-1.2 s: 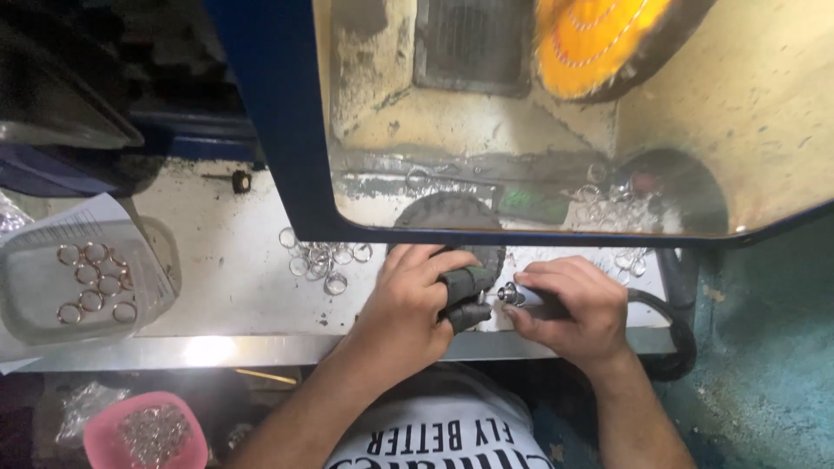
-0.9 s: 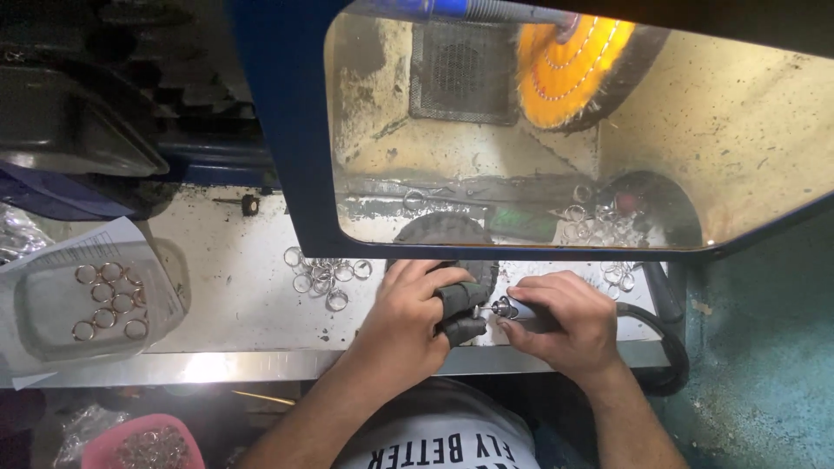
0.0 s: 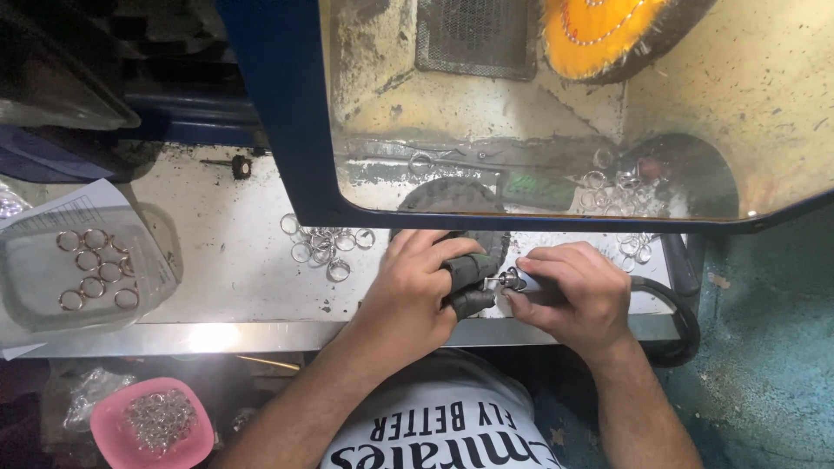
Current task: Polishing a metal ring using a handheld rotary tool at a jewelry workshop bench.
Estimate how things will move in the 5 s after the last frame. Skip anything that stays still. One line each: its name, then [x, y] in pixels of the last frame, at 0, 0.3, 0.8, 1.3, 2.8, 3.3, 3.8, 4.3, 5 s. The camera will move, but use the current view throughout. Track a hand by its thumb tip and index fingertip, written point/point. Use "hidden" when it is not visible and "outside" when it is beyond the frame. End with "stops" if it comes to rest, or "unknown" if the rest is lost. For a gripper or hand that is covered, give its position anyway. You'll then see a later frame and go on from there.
gray handheld rotary tool: [534, 287] [535, 286] [534, 284] [536, 284] [545, 289] [590, 274] [590, 271] stops
left hand: [448, 297]/[469, 281] [447, 296]/[465, 285] [444, 296]/[466, 282] [443, 296]/[466, 281] [445, 295]/[466, 283] [487, 303]/[461, 276] [485, 300]/[484, 265] [489, 305]/[487, 276] [470, 292]/[450, 285]
right hand: [501, 288]/[520, 262] [505, 294]/[520, 264] [501, 290]/[519, 262] [503, 289]/[520, 262] [507, 290]/[531, 265] [554, 273]/[592, 255] [555, 272]/[592, 256] [556, 269]/[595, 256] [530, 290]/[595, 236]

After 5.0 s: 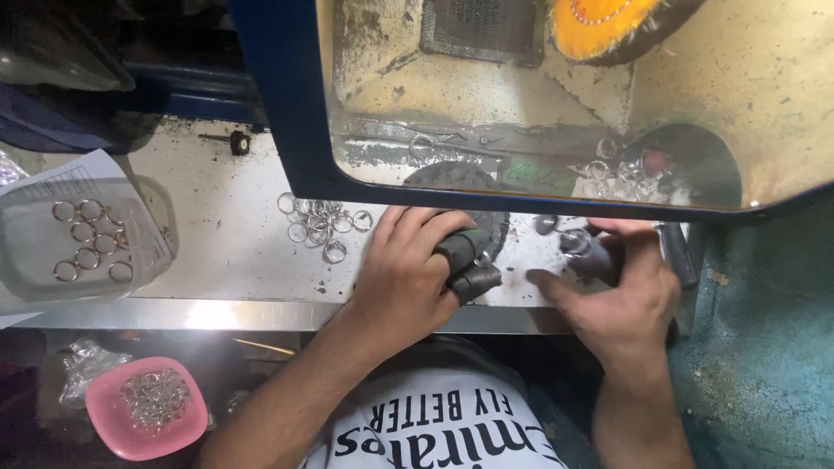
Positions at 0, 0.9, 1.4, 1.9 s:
gray handheld rotary tool: [592, 255] [574, 252] [565, 256] [588, 278]
left hand: [468, 277]/[449, 269] [467, 284]/[458, 271] [455, 284]/[457, 272] [489, 280]/[461, 258]
right hand: [529, 277]/[597, 226] [516, 267]/[579, 218] [508, 274]/[564, 221] [556, 271]/[604, 262]

